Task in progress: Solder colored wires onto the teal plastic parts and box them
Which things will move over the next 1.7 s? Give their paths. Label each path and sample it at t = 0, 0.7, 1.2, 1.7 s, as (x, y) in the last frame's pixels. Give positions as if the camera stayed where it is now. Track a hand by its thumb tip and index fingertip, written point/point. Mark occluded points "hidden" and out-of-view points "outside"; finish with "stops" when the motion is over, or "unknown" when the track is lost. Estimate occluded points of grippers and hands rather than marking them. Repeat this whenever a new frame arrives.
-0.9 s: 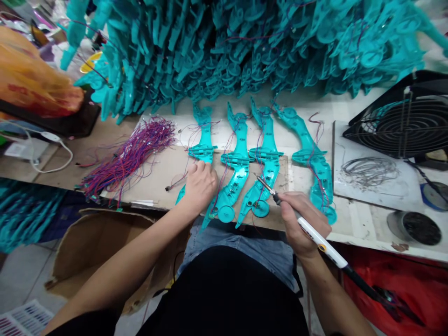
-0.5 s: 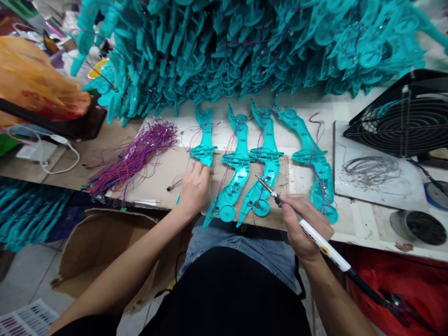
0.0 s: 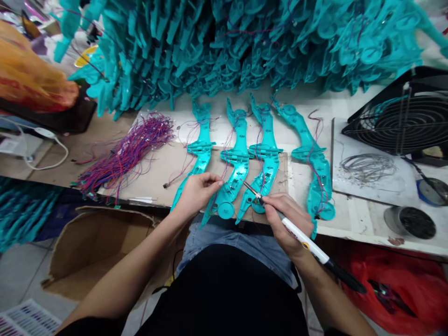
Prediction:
white soldering iron: (295, 231) (276, 229) (278, 231) (295, 235)
right hand: (266, 206)/(261, 200) (250, 207)/(244, 204) (253, 209)/(246, 204) (266, 209)/(261, 203)

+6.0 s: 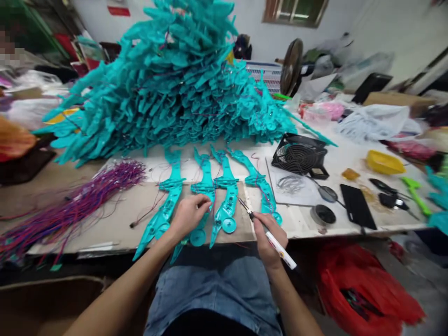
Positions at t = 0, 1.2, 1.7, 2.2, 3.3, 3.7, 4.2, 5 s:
white soldering iron: (272, 239) (263, 230) (262, 229) (263, 229) (328, 240) (322, 227) (320, 223) (267, 231)
left hand: (210, 202)/(211, 206) (226, 195)/(225, 199) (226, 194)/(225, 199) (226, 195)/(225, 199) (239, 236)/(236, 243) (231, 215)/(226, 220) (228, 206)/(223, 209) (224, 203)/(224, 205)
right hand: (257, 219)/(254, 213) (248, 212)/(245, 205) (247, 212)/(244, 206) (249, 212)/(246, 206) (309, 215)/(306, 211) (306, 206)/(304, 205) (305, 203)/(302, 202) (246, 217)/(243, 210)

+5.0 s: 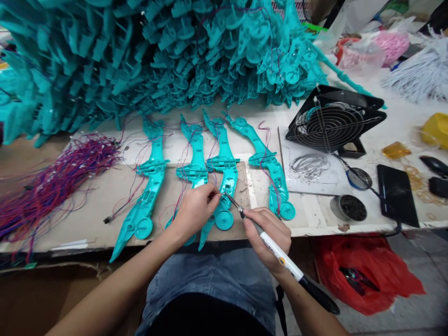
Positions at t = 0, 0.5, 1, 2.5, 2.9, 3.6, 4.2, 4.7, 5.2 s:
white soldering iron: (274, 248) (272, 248) (278, 250) (298, 245) (299, 227) (288, 219) (332, 245) (325, 242) (326, 244)
left hand: (218, 194)/(219, 197) (218, 193)/(218, 197) (218, 193)/(219, 196) (266, 213)/(252, 204) (263, 198)/(256, 203) (248, 200)/(249, 190) (263, 187)/(263, 191) stops
right hand: (246, 221)/(241, 214) (245, 220)/(239, 214) (250, 221)/(245, 215) (278, 225)/(287, 209) (279, 205)/(288, 186) (275, 198)/(272, 186) (304, 214)/(305, 206) (300, 213)/(295, 208) (301, 214)/(296, 209)

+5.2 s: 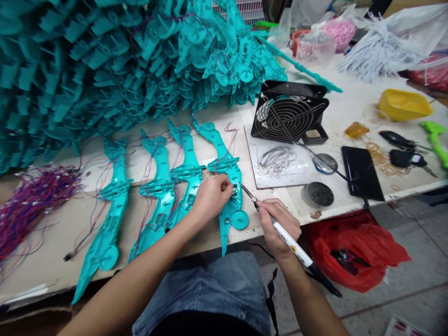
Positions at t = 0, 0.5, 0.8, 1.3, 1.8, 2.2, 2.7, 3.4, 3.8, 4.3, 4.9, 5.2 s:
white soldering iron: (284, 234) (286, 234) (286, 233) (289, 235) (290, 236) (289, 246) (285, 246) (286, 246) (284, 248) (288, 245) (283, 241) (263, 220)
left hand: (229, 186)/(230, 190) (229, 186)/(230, 190) (230, 187)/(231, 191) (230, 172)/(226, 173) (227, 173)/(227, 176) (227, 193)/(229, 196) (227, 194)/(229, 198) (228, 194)/(230, 198) (228, 194)/(230, 198) (228, 194)/(230, 198) (230, 195)/(232, 199) (213, 206)/(211, 187)
right hand: (261, 208)/(254, 203) (264, 207)/(257, 203) (265, 208)/(259, 202) (267, 208)/(261, 203) (268, 209)/(263, 203) (264, 219)/(258, 216) (259, 220)/(253, 215) (261, 221)/(254, 216) (258, 222)/(252, 218) (265, 219)/(259, 212) (268, 219)/(261, 207) (246, 202)/(247, 191)

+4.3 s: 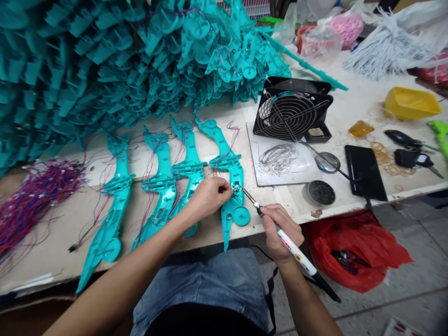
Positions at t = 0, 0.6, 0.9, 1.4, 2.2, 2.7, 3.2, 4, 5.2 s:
white soldering iron: (288, 242) (283, 238) (263, 217) (251, 195) (231, 188) (210, 200) (227, 196) (241, 194) (171, 215)
teal plastic bow-shaped part: (161, 184) (161, 184) (161, 184) (161, 184) (161, 184) (161, 184) (161, 184) (161, 184) (161, 172)
teal plastic bow-shaped part: (190, 167) (190, 167) (190, 167) (190, 167) (187, 164) (188, 170) (196, 169) (204, 168) (156, 168)
teal plastic bow-shaped part: (226, 161) (226, 161) (225, 163) (220, 162) (219, 158) (187, 164) (195, 164) (205, 164) (135, 170)
left hand: (229, 191)/(231, 195) (230, 192)/(232, 196) (214, 203)/(212, 184) (222, 197)/(225, 185) (182, 215)/(178, 198) (174, 229)/(180, 218) unknown
right hand: (265, 217)/(259, 209) (268, 216)/(262, 204) (247, 199)/(248, 188) (242, 191)/(241, 179) (222, 187)/(229, 167) (194, 196)/(203, 172) (207, 187)/(219, 169) (225, 182)/(233, 169) (138, 206)/(166, 185)

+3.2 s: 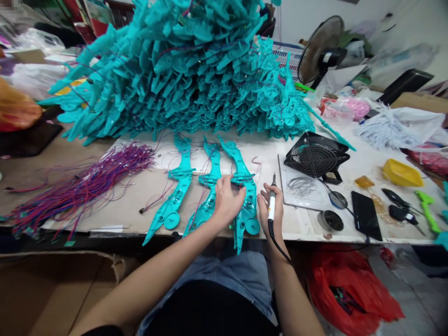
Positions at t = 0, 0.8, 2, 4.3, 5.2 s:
white soldering iron: (272, 205) (281, 207) (240, 207) (238, 202) (230, 214)
teal plastic bow-shaped part: (239, 181) (237, 181) (218, 173) (221, 173) (211, 175)
teal plastic bow-shaped part: (244, 178) (243, 179) (218, 171) (220, 168) (210, 171)
right hand: (259, 195)/(266, 186) (271, 196)/(276, 188) (222, 196)/(237, 187) (224, 193)/(235, 188) (211, 200)/(230, 190)

